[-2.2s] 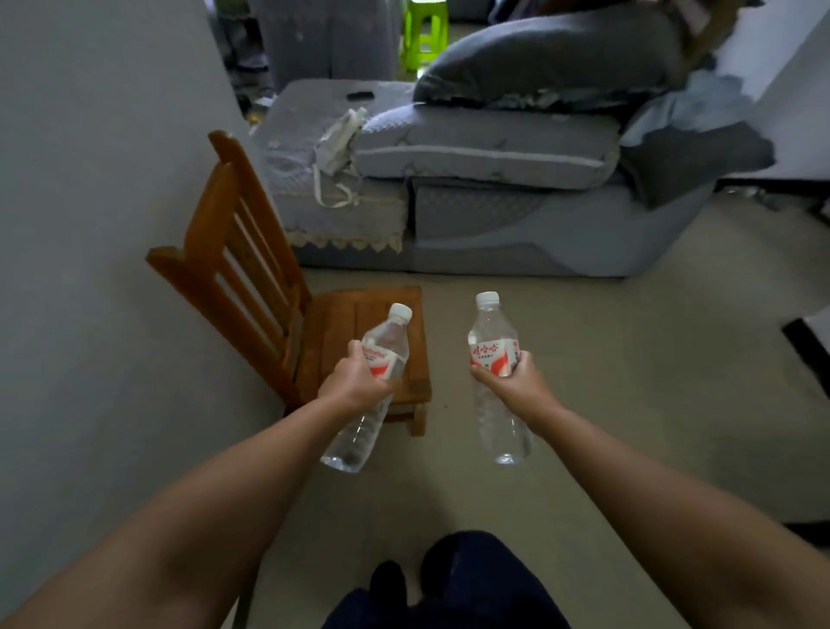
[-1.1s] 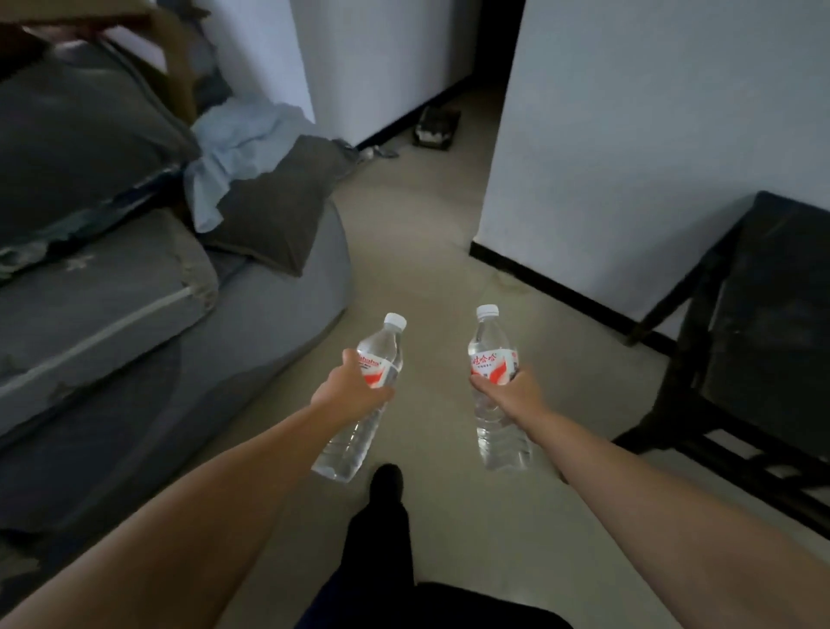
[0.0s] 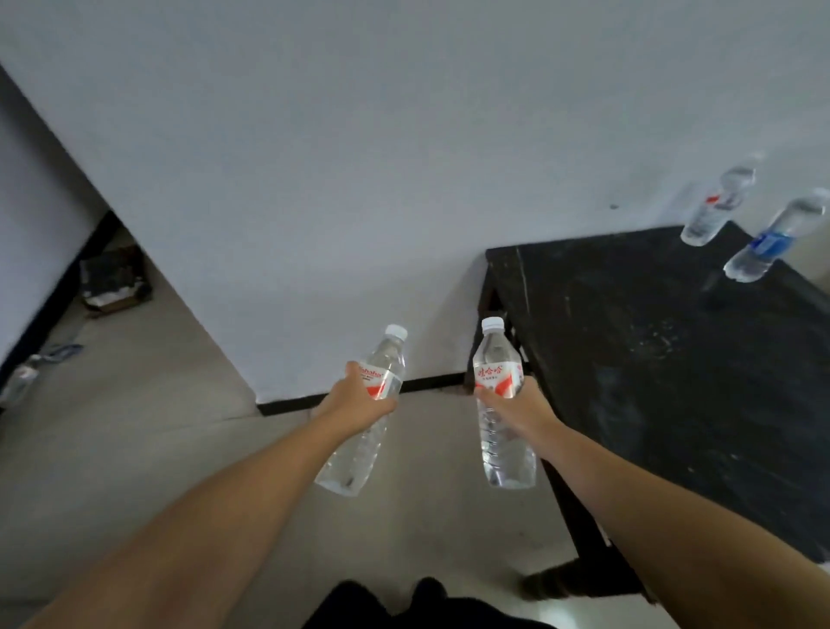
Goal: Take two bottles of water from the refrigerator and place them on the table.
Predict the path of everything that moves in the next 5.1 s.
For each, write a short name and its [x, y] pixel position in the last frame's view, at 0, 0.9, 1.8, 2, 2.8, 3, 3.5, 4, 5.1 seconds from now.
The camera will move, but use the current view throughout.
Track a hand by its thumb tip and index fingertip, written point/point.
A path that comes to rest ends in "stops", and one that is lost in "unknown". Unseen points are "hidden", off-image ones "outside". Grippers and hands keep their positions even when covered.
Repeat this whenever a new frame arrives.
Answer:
clear water bottle with red label: [364, 412] [551, 279] [821, 299] [821, 301] outside outside outside hidden hidden
clear water bottle with red label: [502, 405] [646, 390] outside outside outside outside outside hidden hidden
left hand: [399, 393]/[366, 372] [576, 266]/[571, 245] outside outside [747, 272]/[742, 267] [670, 250]/[666, 249] [473, 226]/[469, 231] [361, 275]/[356, 283] outside
right hand: [473, 390]/[499, 387] [628, 296]/[657, 321] outside outside [802, 323]/[805, 334] [709, 284]/[712, 289] [520, 255]/[523, 262] [414, 264]/[418, 271] outside

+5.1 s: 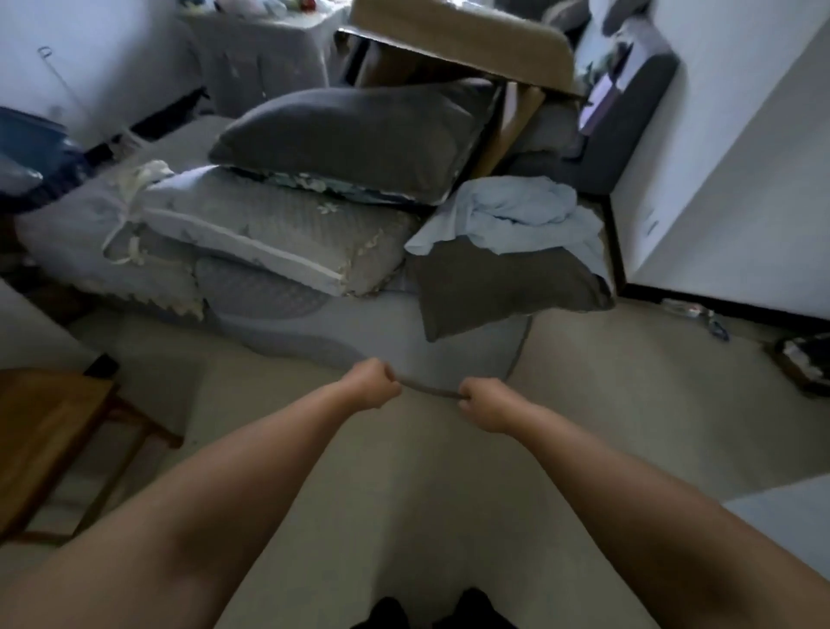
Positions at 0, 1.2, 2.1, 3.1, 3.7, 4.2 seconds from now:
left hand: [394, 386]/[392, 394] outside unknown
right hand: [462, 398]/[464, 398] outside outside unknown

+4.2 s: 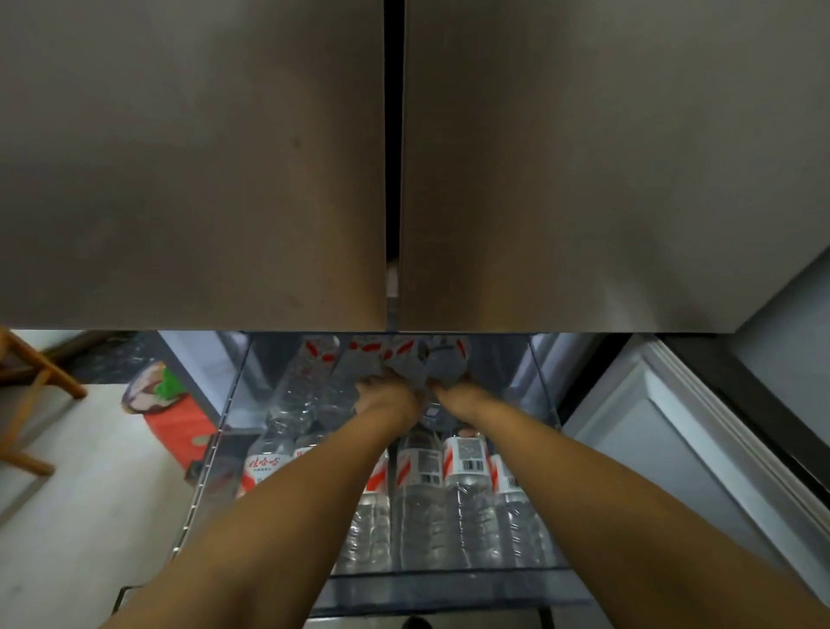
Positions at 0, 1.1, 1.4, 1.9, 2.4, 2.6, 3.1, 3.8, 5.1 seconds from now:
clear water bottle with red label: [403, 371] [396, 415] [391, 450] [394, 454] [414, 431] [422, 442] [506, 590] outside hidden
clear water bottle with red label: [445, 374] [447, 425] [445, 461] [448, 461] [474, 437] [487, 459] outside hidden hidden
left hand: [417, 392]/[394, 374] [405, 423]/[389, 412] [406, 512]/[372, 430] [423, 429]/[380, 420] [427, 385]/[434, 416] [433, 391]/[445, 425] outside/[552, 620] unknown
right hand: [426, 378]/[437, 380] [431, 460]/[459, 449] [432, 522]/[447, 514] [414, 443]/[472, 417] [458, 400]/[452, 417] [474, 402]/[454, 420] outside/[603, 626] unknown

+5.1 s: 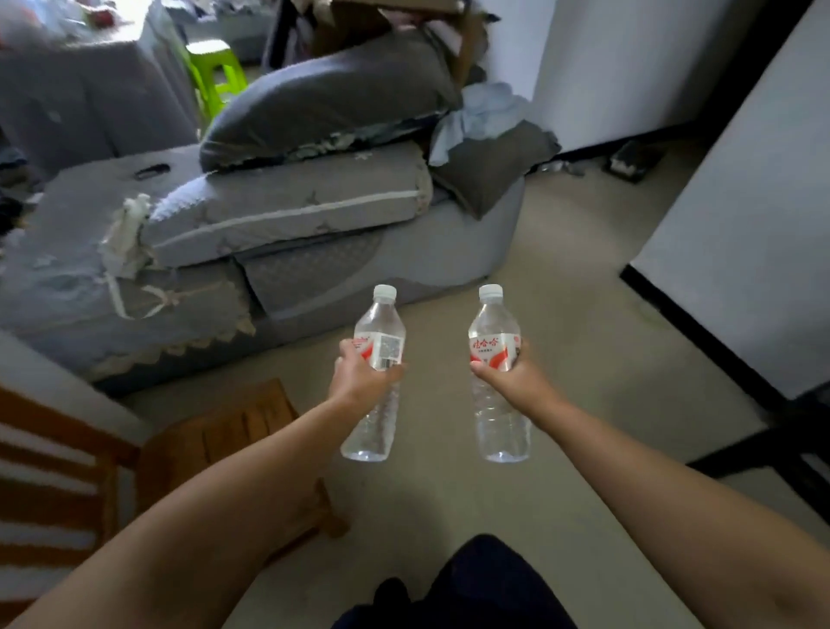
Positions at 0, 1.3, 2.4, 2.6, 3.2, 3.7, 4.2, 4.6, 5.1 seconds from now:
clear water bottle with red label: [375, 376] [676, 208] outside outside outside outside outside stops
clear water bottle with red label: [498, 375] [790, 211] outside outside outside outside outside outside hidden
left hand: [402, 363]/[364, 346] [725, 179]/[711, 165] outside outside outside outside outside outside outside
right hand: [471, 367]/[491, 350] [778, 199]/[810, 218] outside outside outside outside outside outside outside

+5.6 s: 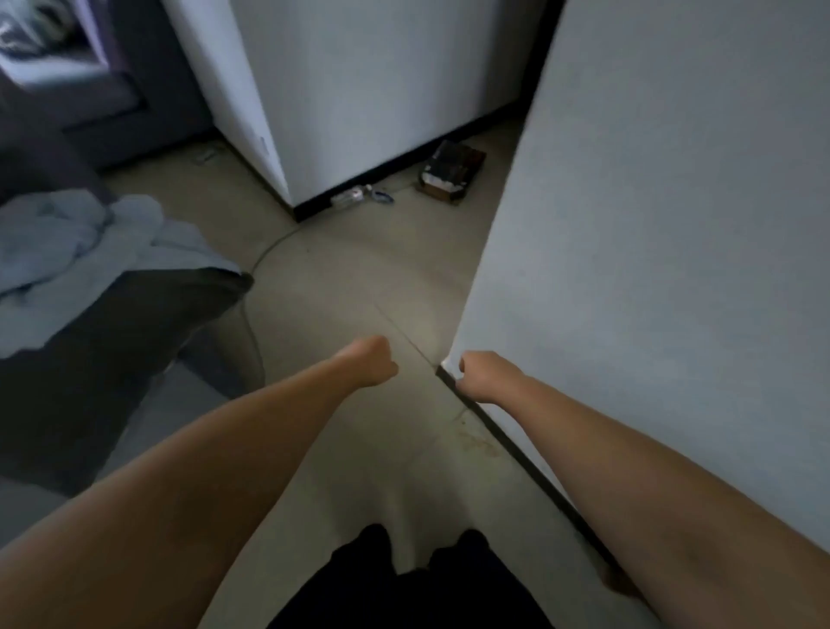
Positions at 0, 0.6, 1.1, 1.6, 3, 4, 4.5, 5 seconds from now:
left hand: [392, 362]/[383, 360] [157, 528]/[156, 538] outside outside unknown
right hand: [464, 380]/[465, 374] [223, 433]/[228, 422] outside outside unknown

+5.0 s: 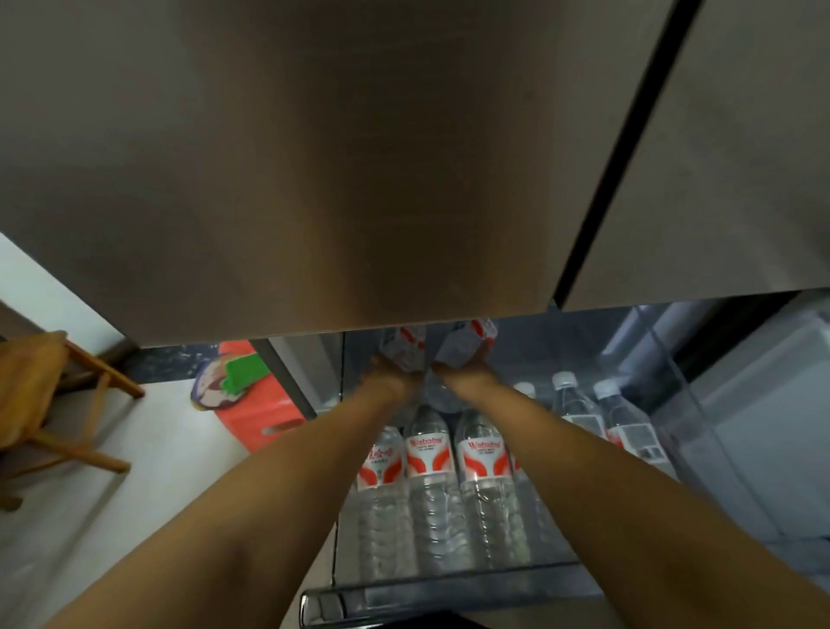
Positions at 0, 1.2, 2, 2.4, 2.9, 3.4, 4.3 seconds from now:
clear water bottle with red label: [401, 359] [456, 450] [491, 452] [659, 569] outside outside hidden
clear water bottle with red label: [458, 358] [513, 445] [562, 448] [763, 589] outside outside hidden
left hand: [421, 376]/[381, 361] [488, 438]/[449, 427] [523, 394]/[511, 424] [750, 584]/[695, 520] outside outside unknown
right hand: [428, 361]/[462, 350] [488, 441]/[513, 414] [540, 402]/[536, 414] [724, 554]/[709, 509] outside outside unknown

